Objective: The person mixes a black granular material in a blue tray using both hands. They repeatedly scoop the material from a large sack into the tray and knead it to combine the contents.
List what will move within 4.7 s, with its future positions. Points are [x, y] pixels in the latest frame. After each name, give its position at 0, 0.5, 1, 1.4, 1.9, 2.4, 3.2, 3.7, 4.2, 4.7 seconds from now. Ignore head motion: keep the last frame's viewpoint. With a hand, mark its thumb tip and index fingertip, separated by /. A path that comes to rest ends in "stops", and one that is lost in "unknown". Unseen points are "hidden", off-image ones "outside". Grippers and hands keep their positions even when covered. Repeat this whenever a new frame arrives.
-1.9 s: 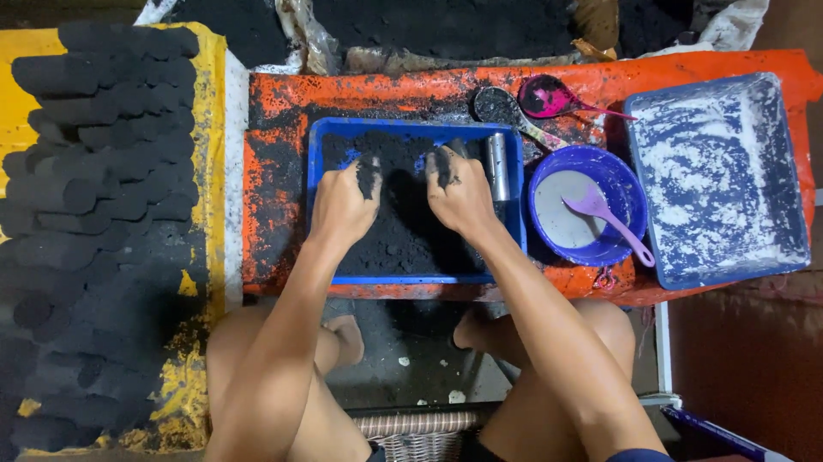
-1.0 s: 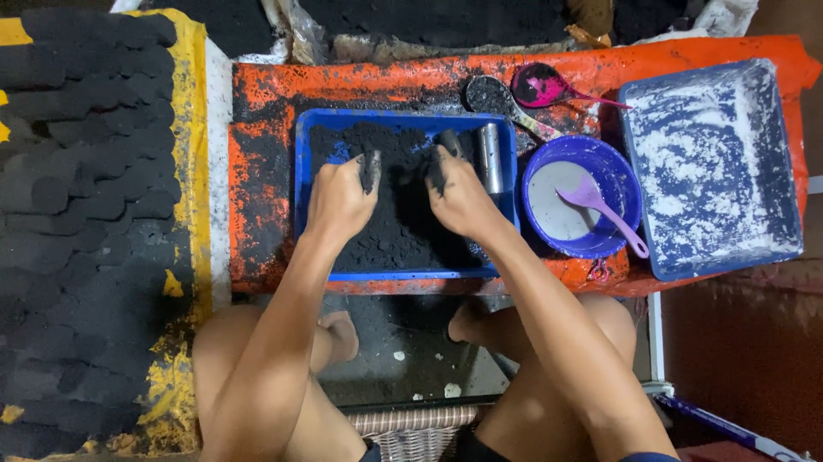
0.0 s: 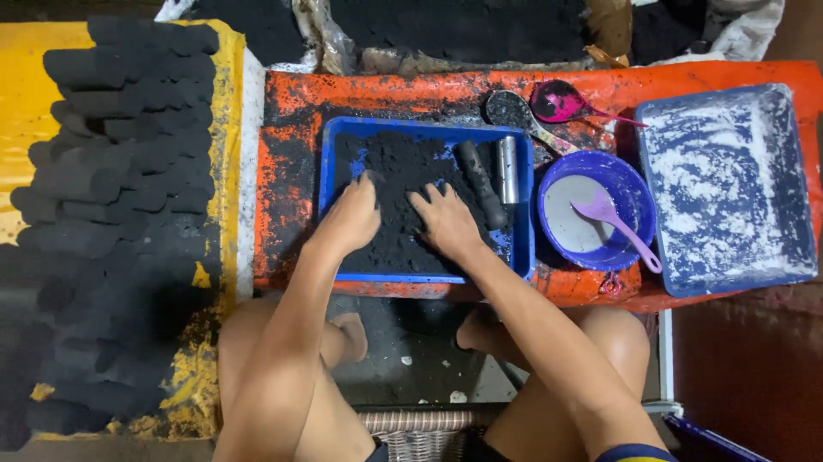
black granular mixture: [403, 205] [417, 210] [427, 209] [430, 208] [420, 203] [413, 203] [422, 199] [418, 205] stops
left hand: [370, 203]/[364, 175] [390, 216]/[383, 199] [394, 211]/[392, 188] [406, 182]/[404, 178] [394, 178]/[394, 183] [391, 182]/[393, 184] [415, 169]/[396, 140] [399, 173]/[407, 153] [396, 187]/[394, 170] [403, 183]/[393, 176]
right hand: [423, 235]/[413, 197] [459, 193]/[459, 172] [476, 181]/[469, 171] [461, 178]/[454, 175] [455, 167]/[458, 180] [441, 229]/[430, 195] [411, 235]/[406, 232] [442, 225]/[435, 206] [455, 209]/[454, 194] [411, 230]/[405, 222]

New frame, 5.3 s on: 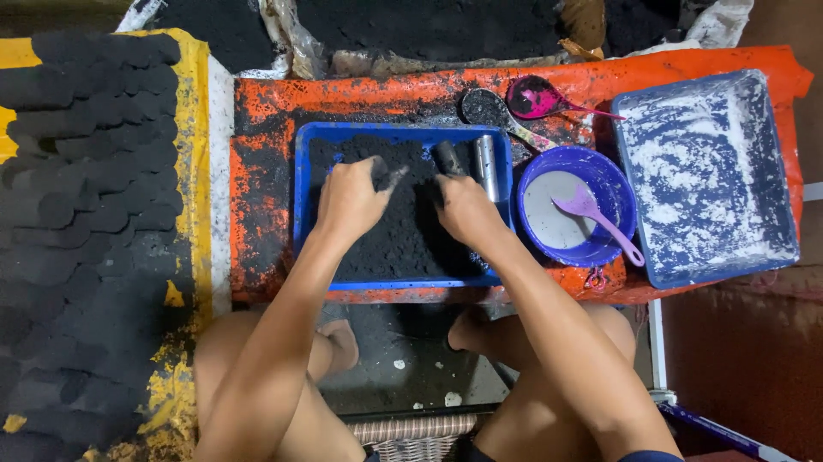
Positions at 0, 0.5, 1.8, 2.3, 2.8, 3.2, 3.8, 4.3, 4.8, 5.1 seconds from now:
left hand: [381, 179]/[382, 185] [370, 216]/[372, 201] [384, 203]/[377, 195] [383, 192]/[380, 166] [367, 207]/[378, 174] [376, 194]/[378, 161] [369, 180]/[368, 171] [360, 180]/[364, 163] [365, 176]/[360, 150] [361, 188]/[367, 161]
right hand: [440, 204]/[434, 191] [433, 219]/[433, 219] [406, 240]/[394, 193] [424, 219]/[418, 178] [420, 185]/[427, 188] [442, 164]/[440, 176] [436, 147]/[440, 164] [444, 161]/[433, 160] [432, 170]/[432, 172] [396, 254]/[392, 176]

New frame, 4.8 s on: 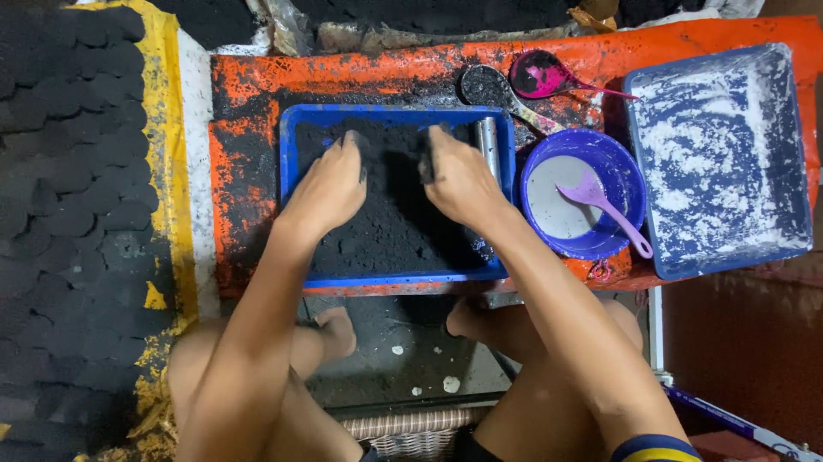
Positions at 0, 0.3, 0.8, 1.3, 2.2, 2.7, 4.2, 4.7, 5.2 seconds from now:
left hand: [358, 171]/[352, 142] [353, 185]/[360, 154] [339, 238]/[324, 198] [331, 267]/[327, 273] [399, 200]/[350, 170] [383, 183]/[341, 142] [378, 213]/[373, 180] [395, 208]/[383, 178] [373, 207]/[380, 185]
right hand: [431, 163]/[431, 165] [392, 255]/[387, 170] [362, 235]/[361, 222] [401, 277]/[413, 175] [392, 224]/[415, 143] [418, 271]/[462, 223] [405, 230]/[400, 187] [407, 223]/[422, 173] [408, 205]/[416, 161]

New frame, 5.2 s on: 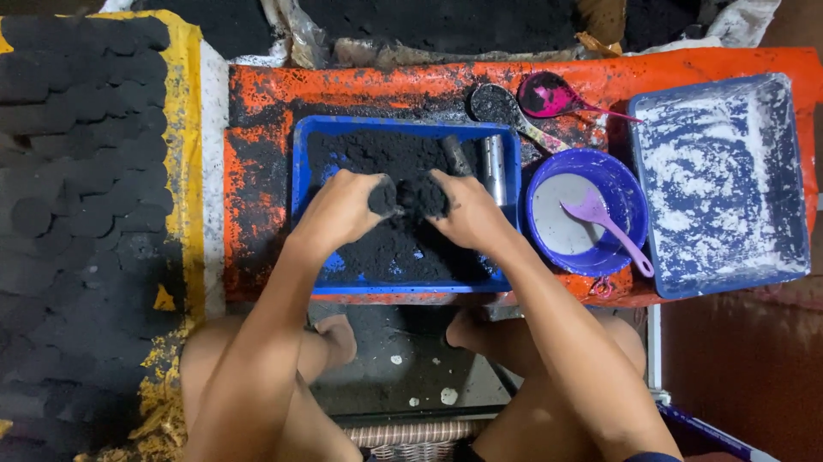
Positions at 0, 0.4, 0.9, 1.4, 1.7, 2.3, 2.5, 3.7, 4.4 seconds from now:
left hand: [383, 218]/[390, 196] [372, 211]/[381, 178] [386, 189]/[375, 157] [374, 188]/[373, 168] [365, 181]/[364, 184] [359, 192]/[364, 174] [363, 187]/[367, 184] [367, 198]/[367, 170] [369, 176]/[370, 179]
right hand: [417, 216]/[425, 174] [432, 191]/[434, 191] [447, 175]/[440, 179] [454, 170]/[451, 180] [449, 165]/[440, 177] [432, 184]/[427, 175] [426, 198]/[428, 171] [428, 223]/[420, 191] [423, 215]/[415, 199]

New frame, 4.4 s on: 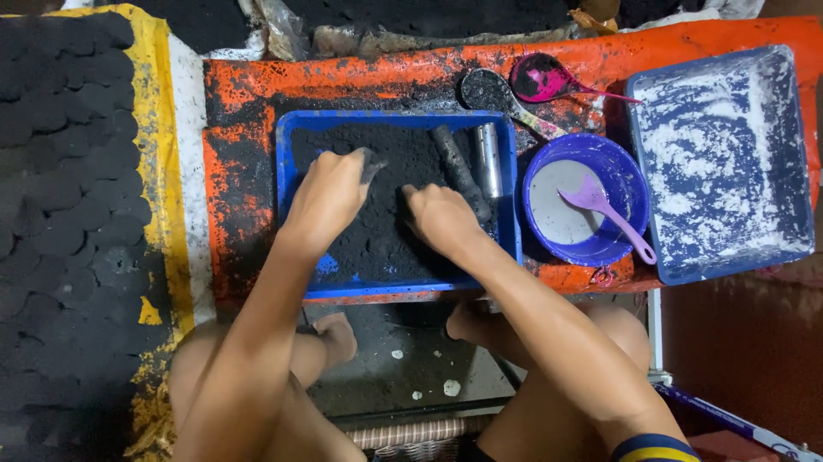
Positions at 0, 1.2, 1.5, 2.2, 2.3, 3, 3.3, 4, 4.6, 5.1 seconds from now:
left hand: [358, 174]/[359, 178] [372, 197]/[360, 189] [378, 192]/[373, 165] [360, 166]/[357, 178] [375, 174]/[363, 172] [360, 152]/[358, 117] [357, 157]/[358, 125] [376, 235]/[355, 152] [382, 215]/[376, 184] [387, 201]/[371, 164]
right hand: [417, 212]/[409, 196] [389, 230]/[378, 184] [377, 212]/[386, 185] [407, 150]/[402, 162] [415, 106]/[402, 134] [461, 99]/[392, 130] [468, 116]/[434, 134] [402, 213]/[388, 184] [433, 179]/[425, 165] [439, 178]/[440, 182]

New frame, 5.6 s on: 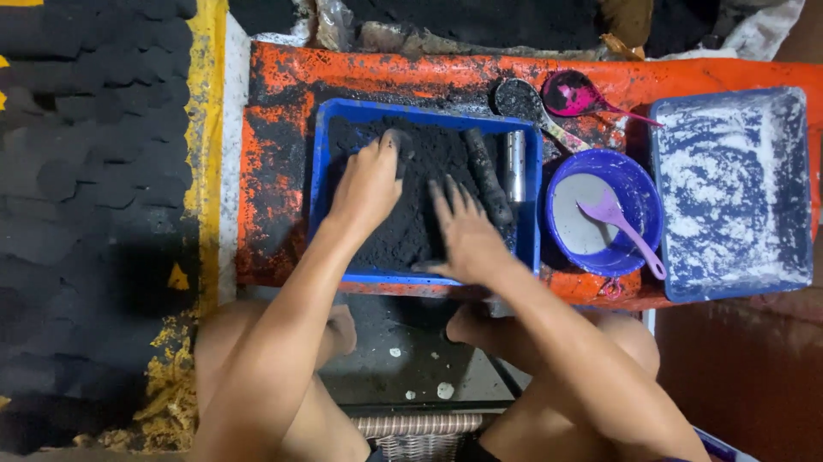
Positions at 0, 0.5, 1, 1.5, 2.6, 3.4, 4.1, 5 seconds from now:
black granular mixture: [406, 199] [408, 199] [412, 198] [422, 197] [420, 214] [416, 200] [411, 201] [428, 206]
left hand: [393, 170]/[394, 141] [393, 185]/[385, 153] [387, 198]/[378, 191] [381, 179]/[390, 150] [396, 225]/[387, 190] [415, 227]/[418, 177] [398, 218]/[398, 200] [408, 201]/[416, 166]
right hand: [428, 279]/[434, 186] [421, 212]/[428, 193] [438, 168]/[435, 172] [465, 150]/[461, 147] [444, 249]/[459, 184] [409, 240]/[419, 158] [421, 228]/[420, 184] [452, 181]/[455, 179]

